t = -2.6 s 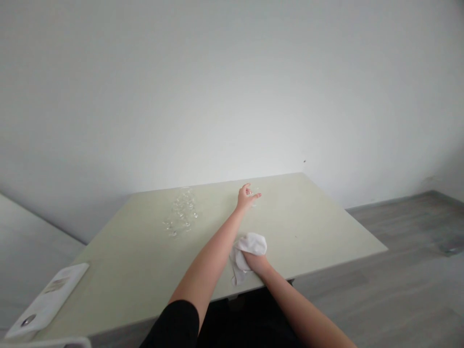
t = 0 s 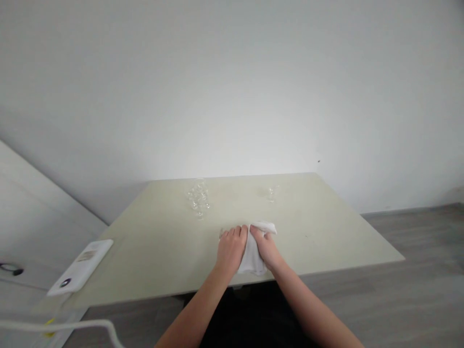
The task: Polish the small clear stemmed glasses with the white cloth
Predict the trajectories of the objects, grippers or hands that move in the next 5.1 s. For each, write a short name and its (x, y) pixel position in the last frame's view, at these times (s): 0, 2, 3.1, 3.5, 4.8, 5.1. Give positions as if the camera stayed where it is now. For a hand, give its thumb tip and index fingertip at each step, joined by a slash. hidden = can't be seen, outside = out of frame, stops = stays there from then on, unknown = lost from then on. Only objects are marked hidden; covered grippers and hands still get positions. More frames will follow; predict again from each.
white cloth: (254, 249) (253, 261) (255, 262) (258, 245) hidden hidden
small clear stemmed glass: (239, 240) (237, 252) (238, 257) (230, 233) (239, 238) (237, 240)
left hand: (241, 237)/(244, 231) (232, 253)/(241, 242) (236, 260)/(239, 248) (241, 240)/(233, 232) (237, 239)/(244, 225) (233, 246)/(241, 229)
right hand: (251, 230)/(248, 228) (245, 259)/(243, 252) (249, 259)/(250, 256) (253, 235)/(253, 225) unknown

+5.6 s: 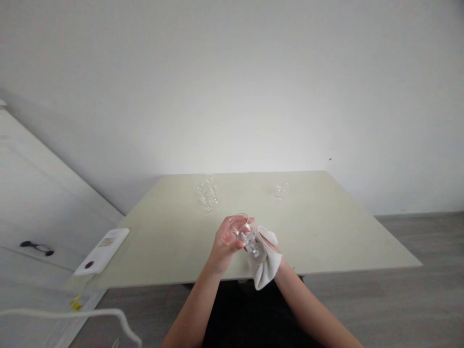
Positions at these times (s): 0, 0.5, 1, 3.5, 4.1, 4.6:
white cloth: (266, 260) (263, 260) (266, 243) hidden (265, 243) (260, 244)
small clear stemmed glass: (245, 237) (265, 235) (255, 206) (284, 199) stops
small clear stemmed glass: (208, 200) (208, 200) (208, 200) (251, 234) stops
left hand: (243, 244)/(243, 219) (267, 249)/(262, 222) (262, 215)/(251, 197) (249, 231)/(250, 230) (252, 231)/(254, 228) (252, 234)/(253, 233)
right hand: (256, 234)/(247, 238) (253, 237)/(252, 231) (263, 233)/(260, 230) unknown

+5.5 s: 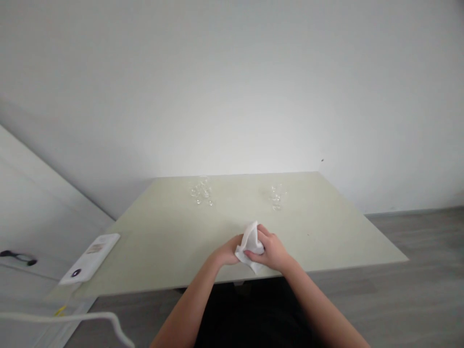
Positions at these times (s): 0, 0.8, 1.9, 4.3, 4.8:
white cloth: (250, 246) (254, 244) (262, 256) (268, 266) (274, 262)
small clear stemmed glass: (247, 246) (250, 247) (248, 247) (249, 228) (250, 229)
left hand: (252, 253)/(256, 242) (254, 252)/(259, 240) (250, 246)/(251, 235) (246, 229)/(253, 215) (254, 245)/(257, 219)
right hand: (248, 253)/(249, 240) (249, 246)/(252, 240) (254, 250)/(253, 245) (258, 249)/(253, 241) unknown

